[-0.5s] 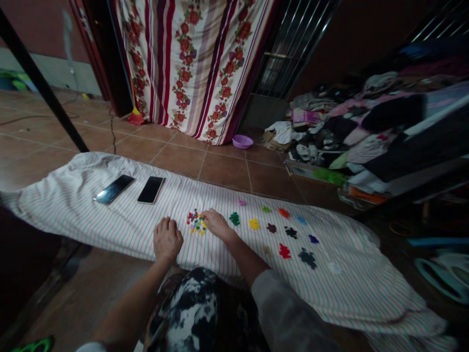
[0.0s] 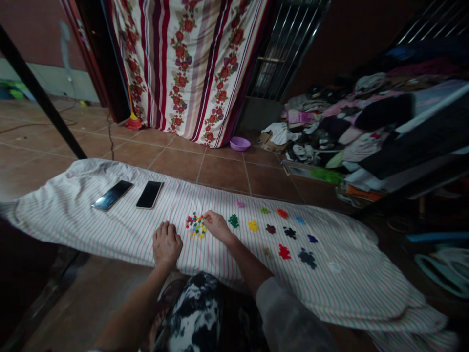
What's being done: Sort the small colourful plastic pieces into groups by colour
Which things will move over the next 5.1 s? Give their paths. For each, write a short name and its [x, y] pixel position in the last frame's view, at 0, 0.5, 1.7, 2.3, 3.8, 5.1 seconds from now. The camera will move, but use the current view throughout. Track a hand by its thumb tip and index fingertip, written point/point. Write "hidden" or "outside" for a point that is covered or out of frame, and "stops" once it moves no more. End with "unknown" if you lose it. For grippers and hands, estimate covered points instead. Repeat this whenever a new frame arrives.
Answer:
small green plastic piece: [202, 217] [223, 218] [230, 215] [230, 215] hidden hidden
small green plastic piece: hidden hidden hidden hidden [193, 212] [211, 222]
right hand: [207, 221]/[203, 220] [225, 222]/[222, 220] [233, 216]/[228, 217] [236, 217]/[228, 215] [197, 213]/[191, 214] [214, 225]/[210, 222]

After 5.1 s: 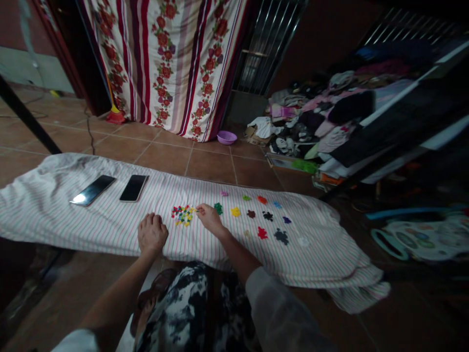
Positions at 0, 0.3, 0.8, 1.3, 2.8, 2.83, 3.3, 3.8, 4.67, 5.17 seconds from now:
small green plastic piece: [196, 210] [214, 209] [222, 204] [215, 199] [217, 203] [217, 203] [217, 200] hidden hidden hidden
right hand: [199, 213]/[196, 210] [216, 212]/[212, 209] [224, 207]/[219, 204] [219, 201]/[213, 201] unknown

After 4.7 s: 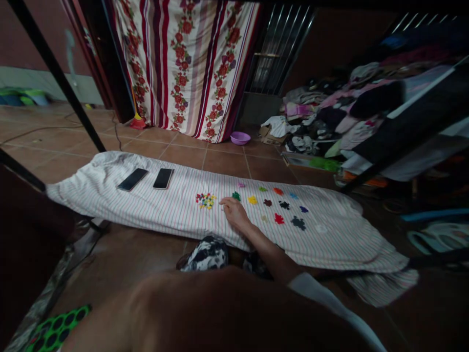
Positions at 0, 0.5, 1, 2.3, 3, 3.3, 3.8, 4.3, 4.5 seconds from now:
small green plastic piece: hidden hidden hidden [209, 198] [211, 197] [218, 197] [239, 193] stops
right hand: [226, 208]/[218, 206] [228, 211]/[219, 210] [227, 216]/[219, 215] [212, 200]/[207, 200] [214, 200]/[210, 199] [222, 200]/[216, 198] [243, 195]/[236, 193] stops

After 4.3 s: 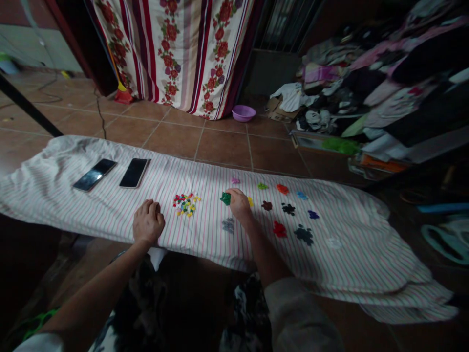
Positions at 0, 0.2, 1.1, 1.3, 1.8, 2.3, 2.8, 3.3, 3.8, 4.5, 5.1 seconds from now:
small green plastic piece: hidden hidden hidden hidden hidden [185, 193] [183, 192] [190, 196] [225, 188] stops
right hand: [231, 197]/[223, 193] [232, 198]/[223, 193] [233, 196]/[227, 188] [224, 199]/[218, 193] [189, 201]/[184, 200] [186, 194]/[184, 195] [186, 194]/[183, 197] [193, 195]/[191, 194] [229, 189]/[223, 188] [229, 190]/[223, 192] [227, 191]/[222, 192]

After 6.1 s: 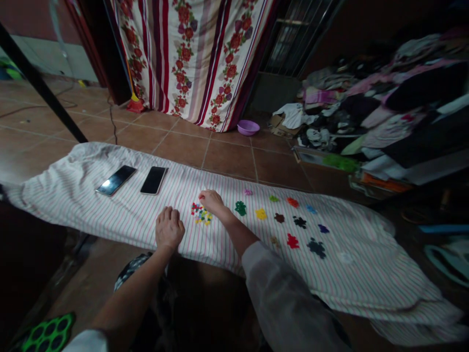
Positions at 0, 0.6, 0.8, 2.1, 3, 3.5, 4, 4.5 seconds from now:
small red plastic piece: [201, 198] [213, 210] [224, 216] [287, 221] [297, 243] [295, 240] [297, 241] [288, 236]
right hand: [203, 199]/[199, 200] [214, 214]/[210, 212] [225, 218]/[221, 216] [292, 224]/[284, 220] [301, 248]/[292, 241] [303, 250]/[293, 240] [302, 249]/[292, 237] [288, 242]/[285, 232]

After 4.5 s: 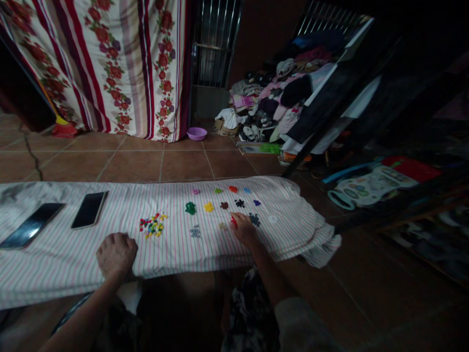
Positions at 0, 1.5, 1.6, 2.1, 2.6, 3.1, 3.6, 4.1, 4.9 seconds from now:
right hand: [233, 222]/[230, 215] [232, 221]/[228, 218] [232, 221]/[229, 219] [238, 217]/[232, 213] [251, 219]/[245, 212] [251, 221]/[249, 217] [249, 226]/[245, 222] [251, 227]/[246, 226] [248, 225]/[244, 221]

